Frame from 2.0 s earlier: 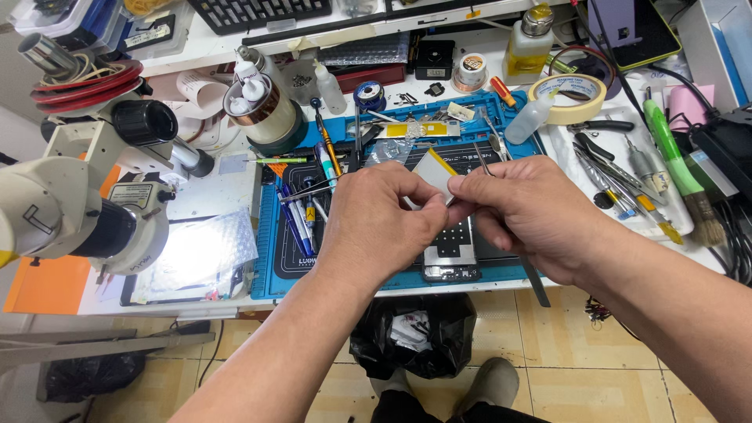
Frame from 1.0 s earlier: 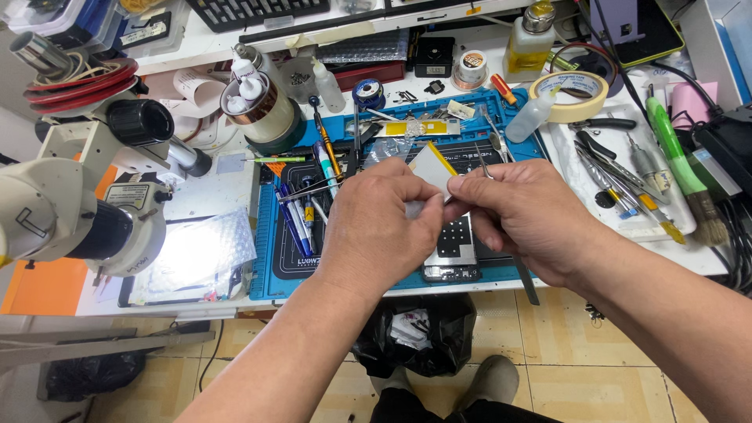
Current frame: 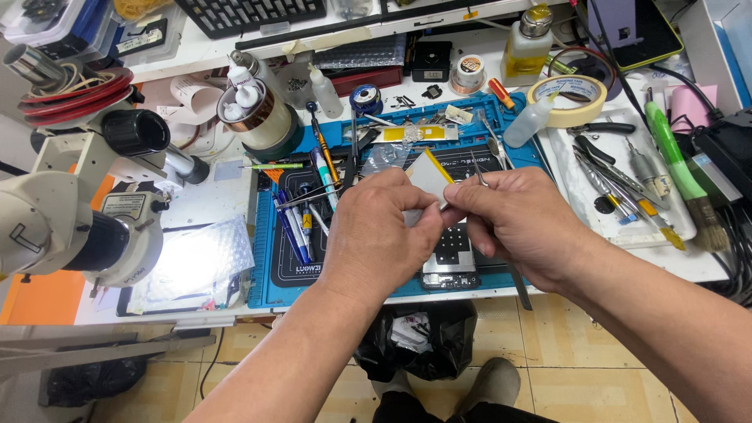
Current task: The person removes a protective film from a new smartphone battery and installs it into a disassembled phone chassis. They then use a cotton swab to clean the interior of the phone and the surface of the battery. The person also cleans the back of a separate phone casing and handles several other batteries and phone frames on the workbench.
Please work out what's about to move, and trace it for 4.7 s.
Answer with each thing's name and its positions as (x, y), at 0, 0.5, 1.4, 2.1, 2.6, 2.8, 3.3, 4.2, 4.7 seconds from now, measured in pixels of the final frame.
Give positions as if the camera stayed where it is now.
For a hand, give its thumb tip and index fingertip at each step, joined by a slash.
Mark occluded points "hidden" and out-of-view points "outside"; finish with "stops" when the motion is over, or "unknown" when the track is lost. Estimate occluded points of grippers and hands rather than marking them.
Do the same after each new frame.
white phone battery with yellow edges: (427, 177) (426, 174) (426, 171) (424, 168) (425, 158) (425, 157) (426, 166) (455, 182) (443, 206)
long metal tweezers: (506, 244) (509, 243) (505, 243) (496, 241) (490, 227) (491, 227) (502, 227) (531, 231) (527, 237)
tan adhesive backing strip: hidden hidden (409, 160) (401, 162) (401, 142) (403, 138) (414, 144) (443, 163) (424, 187)
left hand: (437, 209)/(430, 210) (427, 202)/(426, 199) (432, 212)/(426, 211) (436, 207)/(415, 212) (423, 196)/(406, 192) (420, 192)/(404, 189) (370, 184)/(359, 194) (348, 209)/(354, 198) (424, 209)/(424, 200)
right hand: (452, 190)/(448, 215) (455, 184)/(446, 214) (453, 183)/(443, 210) (450, 190)/(443, 212) (459, 172)/(446, 200) (464, 168)/(443, 198) (481, 170)/(458, 201) (505, 182)/(486, 209) (499, 196)/(486, 225)

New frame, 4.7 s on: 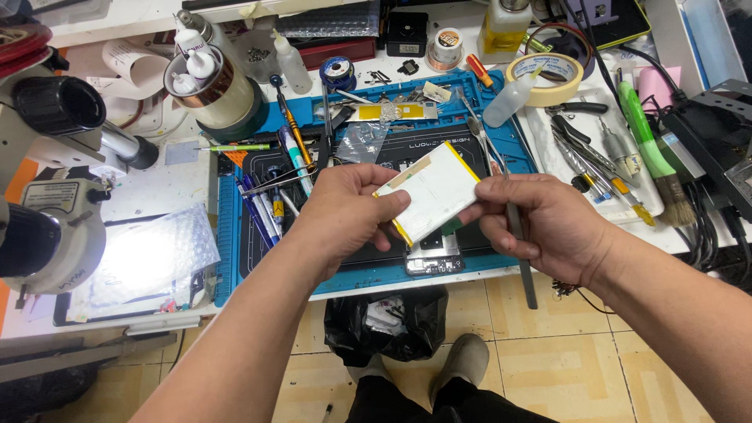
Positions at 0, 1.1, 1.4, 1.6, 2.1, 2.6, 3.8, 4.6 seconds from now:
white phone battery with yellow edges: (429, 193) (440, 206) (437, 212) (436, 209) (438, 216) (444, 194) (451, 190) (447, 198)
long metal tweezers: (515, 226) (495, 191) (494, 190) (494, 184) (488, 188) (494, 173) (502, 168) (500, 176)
left hand: (410, 196)/(409, 186) (425, 183)/(413, 186) (427, 182)/(416, 182) (423, 182)/(413, 183) (424, 188)/(412, 188) (430, 171)/(423, 167) (425, 168)/(407, 163) (426, 167)/(408, 173)
right hand: (488, 183)/(474, 212) (449, 186)/(442, 203) (451, 191)/(443, 206) (448, 187)/(447, 205) (445, 193)/(442, 209) (455, 174)/(444, 187) (460, 165)/(445, 185) (455, 174)/(438, 190)

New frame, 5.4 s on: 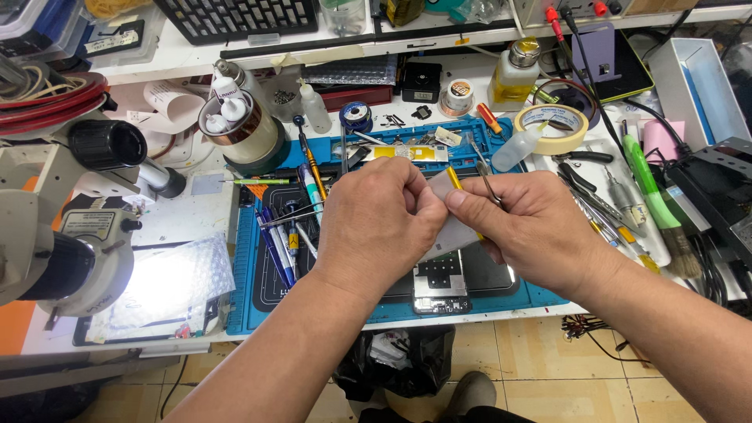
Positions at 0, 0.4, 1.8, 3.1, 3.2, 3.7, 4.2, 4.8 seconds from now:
white phone battery with yellow edges: (448, 223) (452, 223) (442, 218) (437, 177) (435, 184) (431, 204) (442, 158) (437, 156)
long metal tweezers: (498, 203) (502, 204) (494, 251) (513, 224) (517, 218) (515, 196) (504, 220) (499, 224)
tan adhesive backing strip: hidden hidden (390, 201) (430, 145) (428, 153) (446, 175) (457, 160) hidden
left hand: (433, 196)/(416, 204) (430, 195)/(413, 198) (414, 195)/(400, 198) (417, 159)/(414, 154) (413, 173)/(415, 166) (409, 174)/(383, 146) (440, 159)/(436, 161) (453, 158)/(448, 158)
right hand: (457, 203)/(443, 217) (460, 204)/(441, 209) (465, 192)/(453, 212) (490, 162)/(474, 179) (488, 164)/(473, 180) (465, 195)/(453, 201) (464, 190)/(461, 193) (459, 197)/(457, 201)

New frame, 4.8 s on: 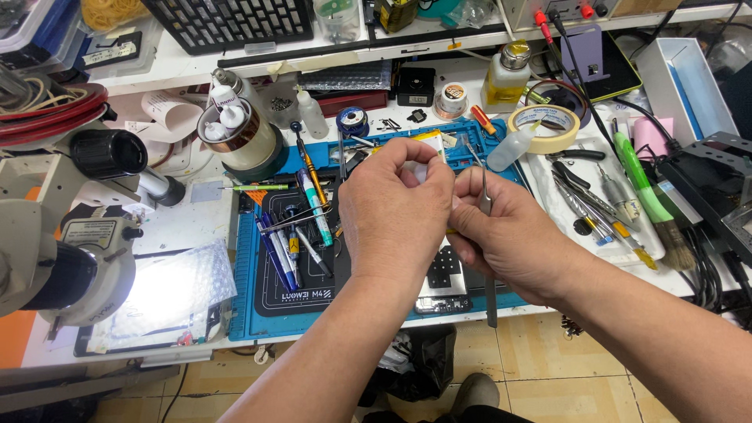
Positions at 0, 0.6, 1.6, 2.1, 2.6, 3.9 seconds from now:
white phone battery with yellow edges: (425, 165) (419, 163) (438, 150) (446, 203) (438, 230) (441, 221)
long metal tweezers: (488, 229) (481, 218) (490, 215) (487, 213) (480, 216) (467, 208)
left hand: (440, 166)/(436, 166) (437, 171)/(431, 166) (448, 170)/(448, 169) (433, 168)/(430, 172) (441, 183)/(430, 188) (426, 176)/(426, 149)
right hand: (448, 204)/(447, 207) (440, 213)/(441, 214) (449, 202)/(449, 202) (452, 209)/(459, 218) (447, 218)/(456, 224) (434, 211)/(446, 219)

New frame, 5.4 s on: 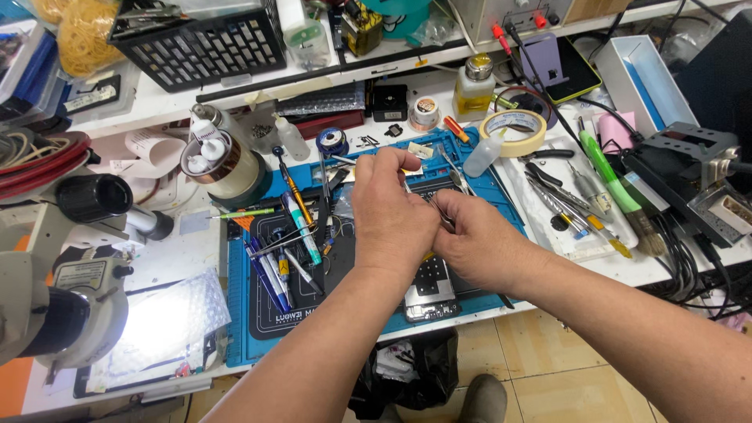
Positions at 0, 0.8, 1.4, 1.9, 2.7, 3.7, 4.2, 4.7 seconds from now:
white phone battery with yellow edges: (417, 200) (407, 252) (419, 242) (447, 238) (424, 209) (433, 203) (441, 235) (439, 242)
long metal tweezers: (448, 223) (454, 239) (468, 228) (484, 215) (490, 203) (477, 214) stops
tan adhesive backing strip: hidden (411, 218) (421, 208) (426, 200) (434, 188) (434, 203) (434, 203) (433, 211)
left hand: (411, 202)/(413, 168) (393, 201)/(392, 205) (403, 199)/(404, 201) (435, 194)/(422, 206) (405, 186)/(379, 163) (418, 206)/(413, 159) (418, 196)/(416, 196) (420, 201)/(404, 202)
right hand: (416, 230)/(426, 235) (419, 241)/(427, 250) (430, 231)/(442, 242) (451, 226)/(456, 232) (452, 205)/(456, 215) (444, 219)/(449, 227) (445, 221)/(456, 228) (443, 228)/(455, 235)

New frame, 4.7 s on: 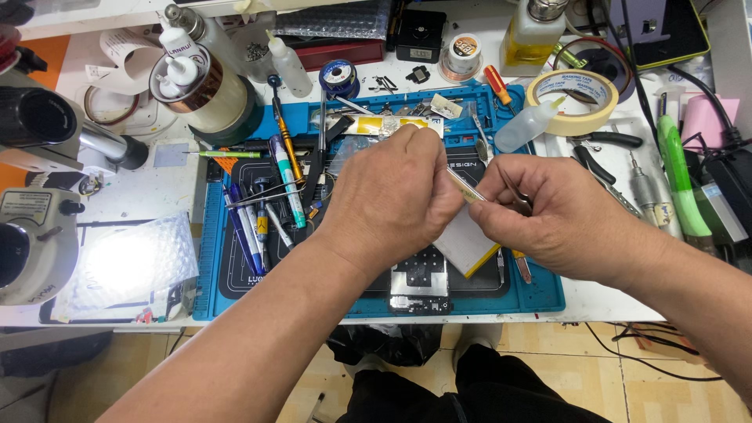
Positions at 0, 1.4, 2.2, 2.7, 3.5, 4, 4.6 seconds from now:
white phone battery with yellow edges: (463, 229) (466, 218) (469, 221) (470, 220) (473, 221) (463, 187) (487, 169)
long metal tweezers: (522, 203) (537, 197) (537, 198) (535, 198) (535, 204) (539, 254) (550, 239)
tan adhesive backing strip: (465, 189) (475, 185) (480, 190) (479, 189) (473, 187) (469, 184) (396, 216)
left hand: (451, 175)/(430, 171) (435, 189)/(455, 174) (439, 209)/(477, 173) (437, 204)/(470, 182) (458, 180)/(454, 176) (450, 186)/(436, 176) (381, 213)/(375, 216)
right hand: (471, 212)/(484, 223) (487, 201)/(492, 212) (488, 203)/(494, 213) (486, 203)/(491, 213) (489, 207)/(488, 215) (497, 183)/(490, 202) (531, 167)/(529, 185)

